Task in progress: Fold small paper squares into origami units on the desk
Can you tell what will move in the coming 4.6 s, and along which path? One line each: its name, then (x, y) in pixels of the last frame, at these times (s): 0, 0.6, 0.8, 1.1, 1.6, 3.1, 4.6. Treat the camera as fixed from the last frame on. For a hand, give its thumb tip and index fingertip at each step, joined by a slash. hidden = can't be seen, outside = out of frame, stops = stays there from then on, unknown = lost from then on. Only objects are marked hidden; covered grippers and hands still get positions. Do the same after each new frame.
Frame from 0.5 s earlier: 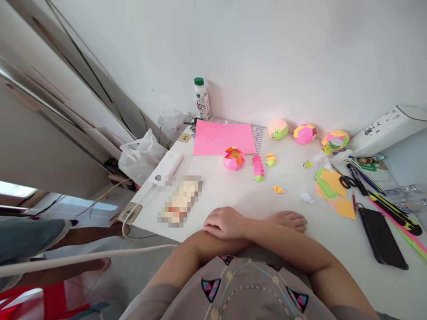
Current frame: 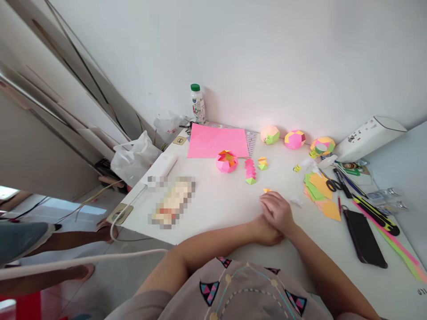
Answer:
crumpled white paper scrap: (295, 202) hidden hidden hidden (282, 190) (268, 206) (270, 211)
left hand: (290, 231)/(295, 228) (283, 240)/(289, 230) (283, 240)/(288, 230) (283, 239)/(289, 231) (277, 199)/(272, 213) (271, 197)/(276, 206) (277, 215)/(270, 219)
right hand: (263, 205)/(257, 204) (276, 196)/(273, 191) (279, 195)/(277, 191) (283, 195)/(281, 189) (283, 196)/(280, 188) (271, 214)/(271, 200) (276, 207)/(283, 217)

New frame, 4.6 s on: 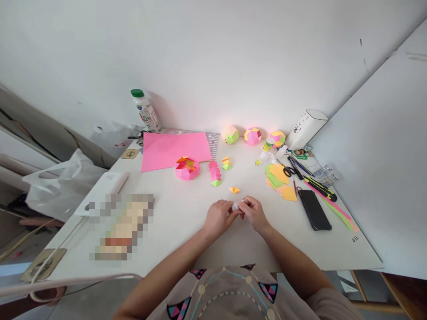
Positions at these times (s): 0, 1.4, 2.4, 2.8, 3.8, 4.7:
crumpled white paper scrap: (236, 206) (235, 208) (256, 178) (249, 175) (252, 175) hidden
left hand: (240, 210)/(236, 214) (241, 211)/(245, 202) (241, 222)/(243, 213) (239, 227)/(239, 227) (240, 226)/(240, 225) (234, 206)/(231, 213)
right hand: (238, 202)/(246, 210) (238, 212)/(234, 206) (260, 181)/(257, 178) (268, 162)/(268, 157) (252, 174)/(249, 168) (244, 190)/(238, 185)

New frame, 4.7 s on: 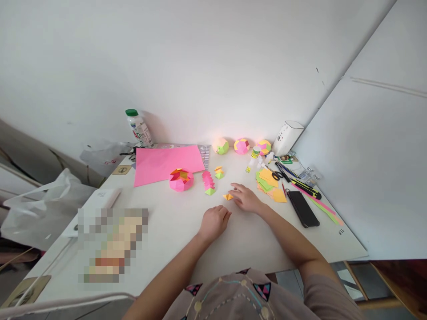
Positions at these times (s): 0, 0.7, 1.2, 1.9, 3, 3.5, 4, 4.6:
folded orange origami unit: (228, 196) (228, 198) (222, 204) (225, 194) (221, 178) stops
orange paper square: hidden hidden hidden hidden hidden (263, 175) (241, 188) (231, 205)
orange paper square: hidden hidden hidden hidden hidden (264, 174) (244, 184) (247, 183)
left hand: (228, 212)/(226, 219) (227, 207)/(226, 202) (224, 201)/(222, 208) (225, 203)/(224, 207) (237, 222)/(230, 229) (236, 217)/(230, 224) (228, 200)/(229, 206) (230, 202)/(229, 205)
right hand: (237, 196)/(231, 192) (232, 198)/(230, 199) (227, 208)/(224, 205) (229, 194)/(226, 193) (258, 181)/(258, 174) (265, 180)/(262, 182) (248, 186)/(249, 193) (252, 188)/(249, 195)

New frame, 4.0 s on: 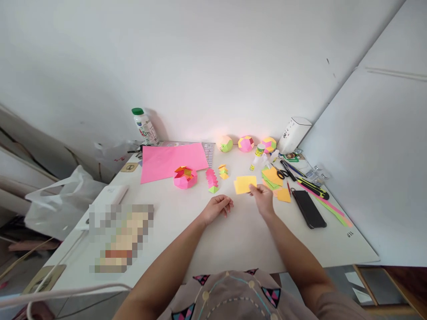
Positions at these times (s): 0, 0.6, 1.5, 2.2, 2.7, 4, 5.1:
orange paper square: (244, 186) (234, 203) (229, 203) (232, 204) (234, 203) (233, 199) (234, 198)
orange paper square: (248, 182) (251, 182) (268, 173) stops
right hand: (252, 185)/(253, 192) (255, 187)/(252, 193) (237, 207)/(232, 203) (233, 207)/(232, 208) (236, 202)/(235, 204) stops

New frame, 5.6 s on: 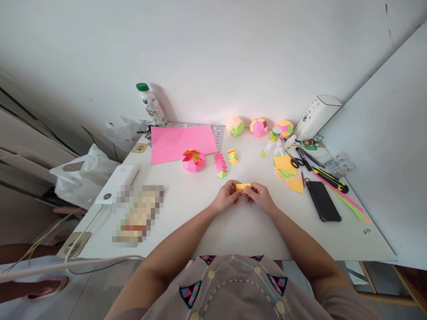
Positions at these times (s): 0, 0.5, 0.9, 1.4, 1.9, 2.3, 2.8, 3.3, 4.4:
left hand: (243, 190)/(241, 187) (244, 190)/(241, 186) (244, 190)/(241, 187) (244, 190)/(241, 189) (244, 190)/(241, 189) (244, 190)/(242, 189) (245, 191)/(243, 195) stops

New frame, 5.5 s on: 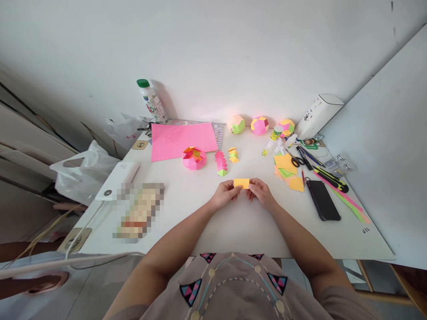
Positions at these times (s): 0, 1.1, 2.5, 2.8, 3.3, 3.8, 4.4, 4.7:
right hand: (249, 185)/(248, 185) (247, 186)/(247, 190) (245, 194)/(243, 191) (248, 193)/(245, 191) (251, 188)/(253, 190) (244, 193)/(242, 192) (246, 190)/(246, 189) (247, 188)/(247, 189)

